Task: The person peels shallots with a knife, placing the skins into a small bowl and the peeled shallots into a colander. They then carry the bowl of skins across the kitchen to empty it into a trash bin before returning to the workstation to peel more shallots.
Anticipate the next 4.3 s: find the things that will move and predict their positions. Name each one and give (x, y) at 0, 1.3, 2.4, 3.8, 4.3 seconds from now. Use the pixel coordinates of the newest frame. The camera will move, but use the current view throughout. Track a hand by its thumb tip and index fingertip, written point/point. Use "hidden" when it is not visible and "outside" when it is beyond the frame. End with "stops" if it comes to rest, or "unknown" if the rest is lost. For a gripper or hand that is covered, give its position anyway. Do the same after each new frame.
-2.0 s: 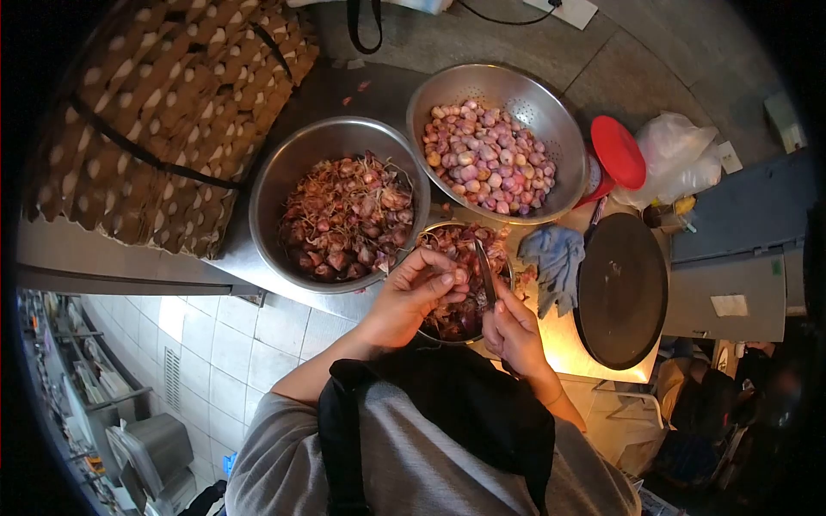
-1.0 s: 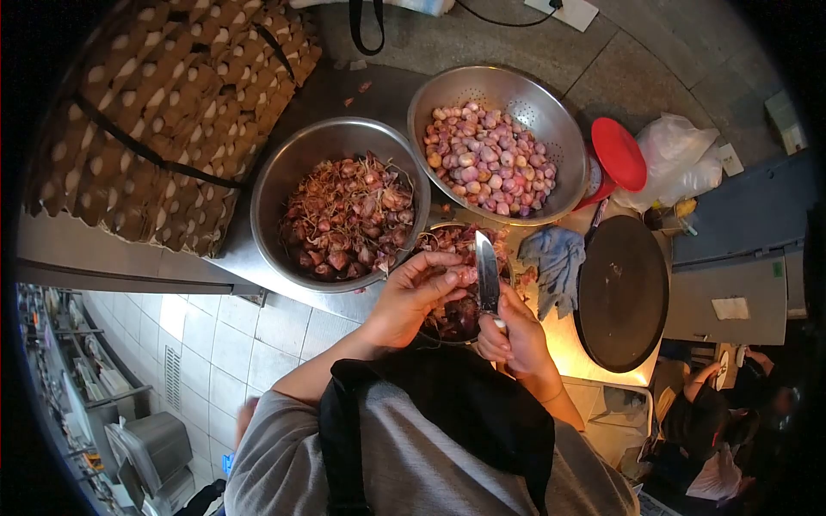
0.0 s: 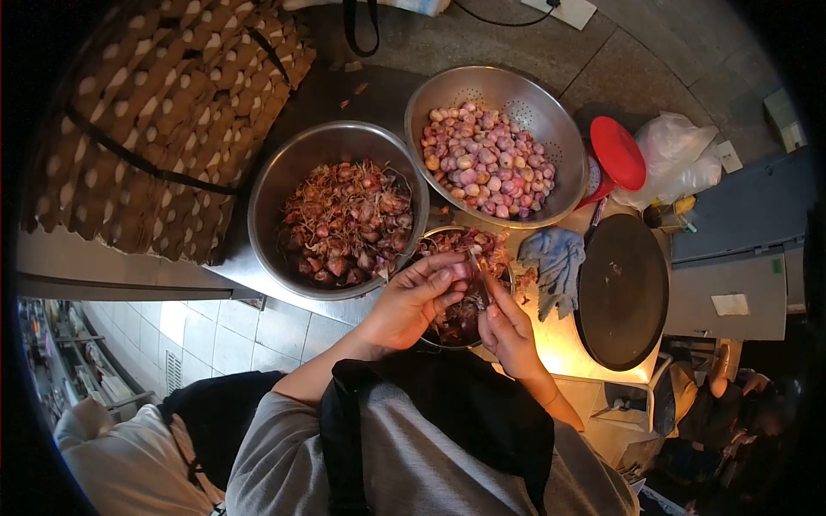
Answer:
left hand: (444, 274)/(457, 259) (454, 283)/(459, 261) (452, 284)/(455, 269) (465, 153)/(473, 124) (373, 177)/(375, 167)

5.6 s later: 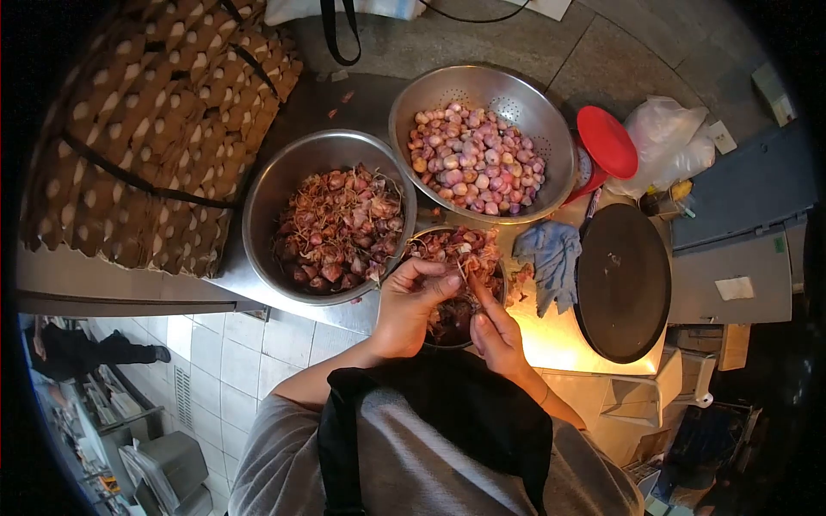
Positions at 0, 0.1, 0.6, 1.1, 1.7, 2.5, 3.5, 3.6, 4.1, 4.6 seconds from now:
small kitchen knife: (470, 294) (468, 294) (477, 284) (477, 274) (472, 294) (472, 284) (475, 289) (470, 290) (474, 286) (477, 282)
shallot: (453, 276) (454, 276) (464, 290) (462, 293) (444, 276) (460, 289) (453, 277) stops
left hand: (451, 280)/(443, 271) (453, 282)/(445, 274) (464, 298)/(456, 286) (464, 306)/(447, 287) (442, 282)/(445, 262) (456, 292)/(451, 278) (443, 282)/(446, 271) (446, 283)/(444, 271) (448, 285)/(443, 271) (442, 278)/(441, 260)
right hand: (476, 319)/(472, 282) (475, 320)/(471, 283) (484, 305)/(478, 281) (488, 295)/(481, 281) (485, 315)/(473, 281) (481, 305)/(475, 289) (487, 313)/(473, 279) (480, 318)/(469, 281) (485, 308)/(473, 278) (488, 308)/(480, 272)

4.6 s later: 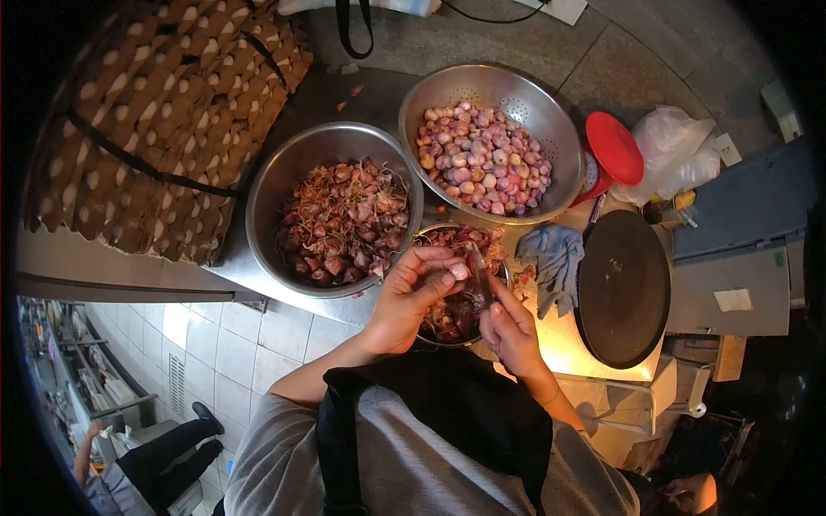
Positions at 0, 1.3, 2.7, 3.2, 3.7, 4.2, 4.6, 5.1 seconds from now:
small kitchen knife: (483, 281) (500, 279) (471, 285) (472, 289) (469, 284) (462, 300) (465, 295) (506, 281)
shallot: hidden hidden hidden hidden (393, 223) (433, 277) (453, 299) (486, 280)
left hand: (449, 275)/(447, 257) (446, 273)/(453, 256) (386, 137)/(386, 128) (365, 181)/(361, 168) (388, 210)/(397, 208) (437, 276)/(436, 264) (455, 303)/(453, 288) (434, 291)/(435, 280)
right hand: (492, 307)/(485, 271) (513, 294)/(496, 267) (479, 309)/(473, 279) (481, 314)/(475, 282) (479, 313)/(470, 278) (474, 328)/(471, 291) (475, 322)/(471, 295) (502, 297)/(501, 280)

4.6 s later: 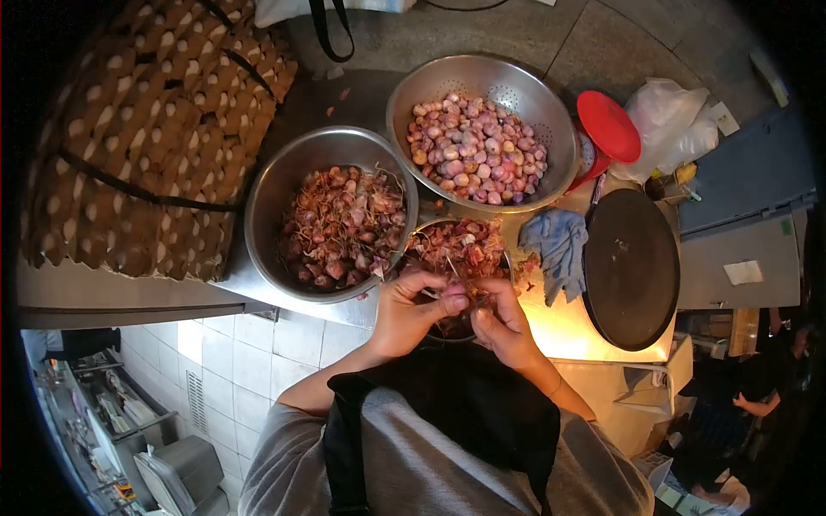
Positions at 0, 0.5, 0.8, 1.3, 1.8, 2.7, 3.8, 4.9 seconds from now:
small kitchen knife: (465, 289) (506, 272) (463, 283) (513, 259) (469, 292) (477, 275) stops
shallot: (453, 294) (485, 272) (459, 291) (454, 279) (440, 272) (464, 291) (445, 271) (449, 279)
left hand: (455, 298)/(452, 284) (434, 288)/(433, 277) (461, 296)/(455, 269) (451, 291)/(455, 264) (437, 273)/(441, 254) (463, 302)/(462, 282) (435, 277)/(437, 259) (453, 294)/(424, 262)
right hand: (477, 316)/(472, 289) (503, 289)/(501, 271) (474, 311)/(479, 285) (527, 282)/(514, 265) (480, 320)/(468, 282) (489, 297)/(480, 281) (493, 298)/(477, 268) (482, 303)/(471, 276)

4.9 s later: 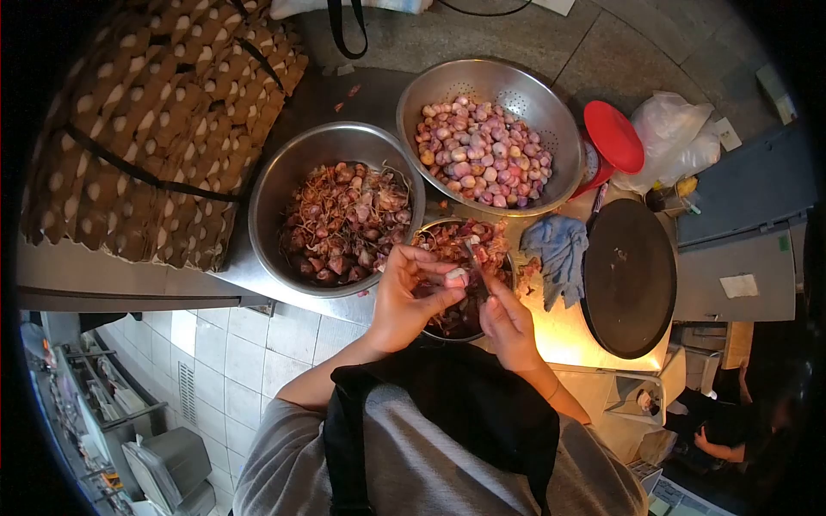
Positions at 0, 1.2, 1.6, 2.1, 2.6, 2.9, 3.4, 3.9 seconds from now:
small kitchen knife: (480, 276) (471, 285) (475, 277) (494, 267) (467, 283) (477, 276) stops
left hand: (458, 293)/(431, 259) (461, 289)/(444, 256) (456, 287)/(445, 257) (459, 294)/(456, 261) (457, 295)/(436, 255) (456, 291)/(441, 259) (450, 281)/(439, 259) (443, 271)/(443, 257)
right hand: (486, 302)/(476, 276) (479, 306)/(470, 274) (486, 302)/(474, 271) (501, 283)/(493, 257) (479, 307)/(477, 275) (484, 297)/(479, 271) stops

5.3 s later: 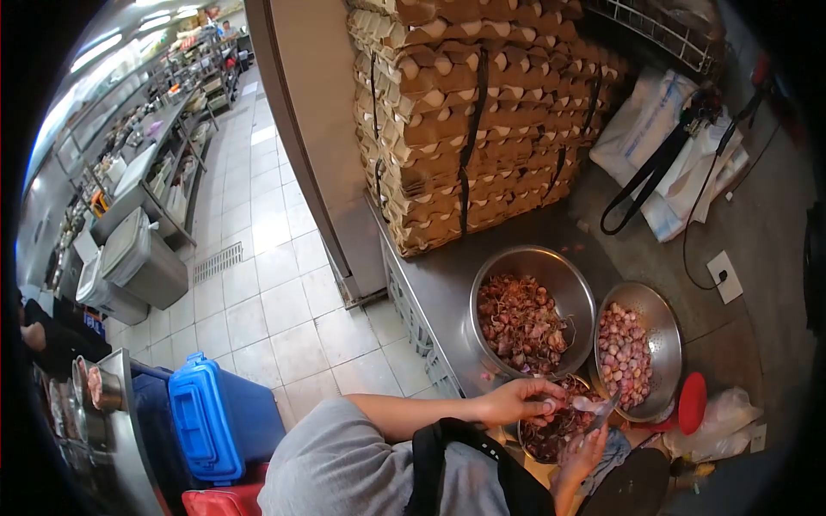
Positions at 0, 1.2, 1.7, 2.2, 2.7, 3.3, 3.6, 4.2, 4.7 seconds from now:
small kitchen knife: (599, 419) (585, 436) (598, 440) (599, 431) (612, 455) (589, 470) (584, 479) (582, 471) (574, 458)
small steel bowl of shallot skins: (558, 421) (558, 421) (558, 421) (558, 421) (558, 421) (558, 421) (558, 421) (574, 430) (554, 422)
scrap of shallot skin: hidden hidden hidden (575, 342) (583, 374) hidden hidden hidden hidden
left hand: (550, 406)/(564, 396) (547, 324)/(552, 319) (542, 340)/(540, 340) (569, 347)/(579, 341) (582, 383)/(587, 371) (579, 447)/(610, 419) (563, 448)/(586, 424) (571, 416)/(580, 410) (521, 428)/(525, 418)
right hand: (596, 431)/(601, 418) (581, 451)/(584, 433) (592, 452)/(594, 436) (596, 442)/(598, 427) (602, 462)/(619, 454) (574, 486)/(605, 477) (568, 494)/(600, 485) (572, 487)/(600, 471) (582, 459)/(590, 446)

